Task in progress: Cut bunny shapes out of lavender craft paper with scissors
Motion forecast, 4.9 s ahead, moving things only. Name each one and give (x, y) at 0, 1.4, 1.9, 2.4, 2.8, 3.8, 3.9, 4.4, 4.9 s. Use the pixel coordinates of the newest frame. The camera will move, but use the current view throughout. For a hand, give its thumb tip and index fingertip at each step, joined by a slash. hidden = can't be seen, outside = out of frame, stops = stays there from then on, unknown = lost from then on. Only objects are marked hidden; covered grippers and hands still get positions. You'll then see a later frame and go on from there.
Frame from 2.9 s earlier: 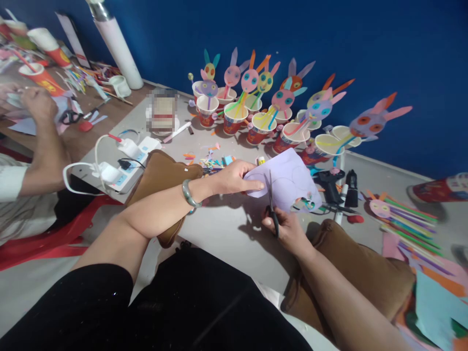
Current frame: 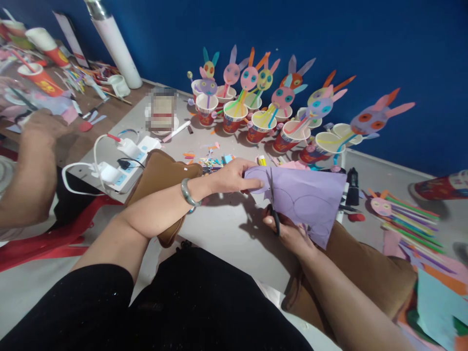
lavender craft paper sheet: (301, 198) (297, 204) (293, 206) (301, 195) (270, 159) (279, 177) (279, 176) (279, 187) (278, 188)
left hand: (265, 185)/(255, 185) (265, 181)/(257, 182) (264, 184)/(257, 186) (266, 173)/(258, 176) (253, 155)/(254, 159) (261, 166)/(254, 170) (261, 167)/(254, 171) (261, 180)/(255, 184) (262, 184)/(254, 187)

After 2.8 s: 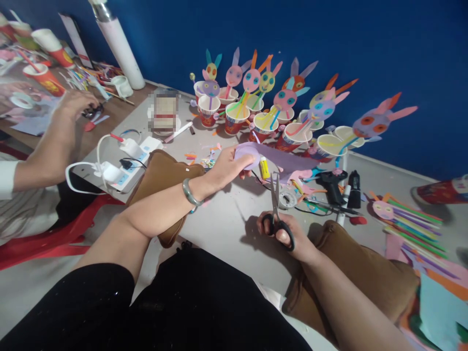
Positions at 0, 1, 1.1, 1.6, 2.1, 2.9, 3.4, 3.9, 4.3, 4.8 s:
lavender craft paper sheet: (272, 161) (281, 178) (281, 178) (281, 188) stops
left hand: (255, 157)/(255, 160) (263, 168)/(256, 172) (263, 168)/(256, 173) (263, 181)/(257, 185) (263, 186)/(256, 189) stops
right hand: (279, 234)/(271, 235) (263, 223)/(266, 230) (263, 223)/(267, 230) (269, 222)/(267, 229) stops

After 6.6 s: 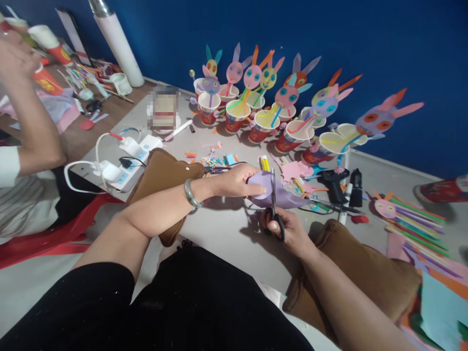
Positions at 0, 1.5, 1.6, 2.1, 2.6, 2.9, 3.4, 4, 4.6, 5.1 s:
right hand: (268, 223)/(272, 227) (267, 222)/(271, 226) (267, 221)/(272, 226) (267, 222)/(270, 227) (268, 222)/(271, 225) (267, 221)/(271, 225) (258, 222)/(267, 227) (262, 222)/(268, 228) stops

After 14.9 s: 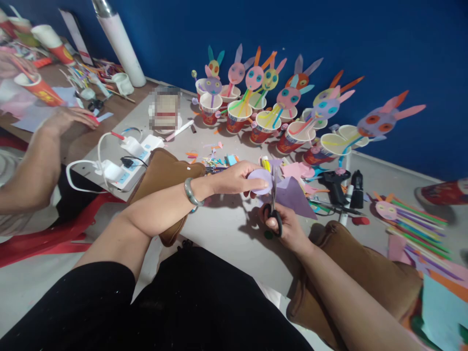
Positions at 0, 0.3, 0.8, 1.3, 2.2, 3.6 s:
black-handled scissors: (273, 205) (273, 205) (273, 206) (274, 206) (303, 197) (299, 195)
lavender craft paper sheet: (290, 195) (291, 195) (290, 193) (288, 190) (278, 185) (278, 185)
lavender paper oval cutout: (260, 181) (259, 180) (259, 180) (259, 180) (233, 192) (211, 193)
left hand: (268, 184)/(262, 190) (268, 184)/(261, 190) (267, 184)/(265, 191) (266, 184)/(266, 189) (222, 197)/(225, 193) (217, 190)/(220, 193)
right hand: (267, 220)/(269, 223) (266, 220)/(270, 223) (266, 221)/(269, 224) (266, 221)/(270, 224) (288, 200)/(283, 210) (284, 200)/(280, 212)

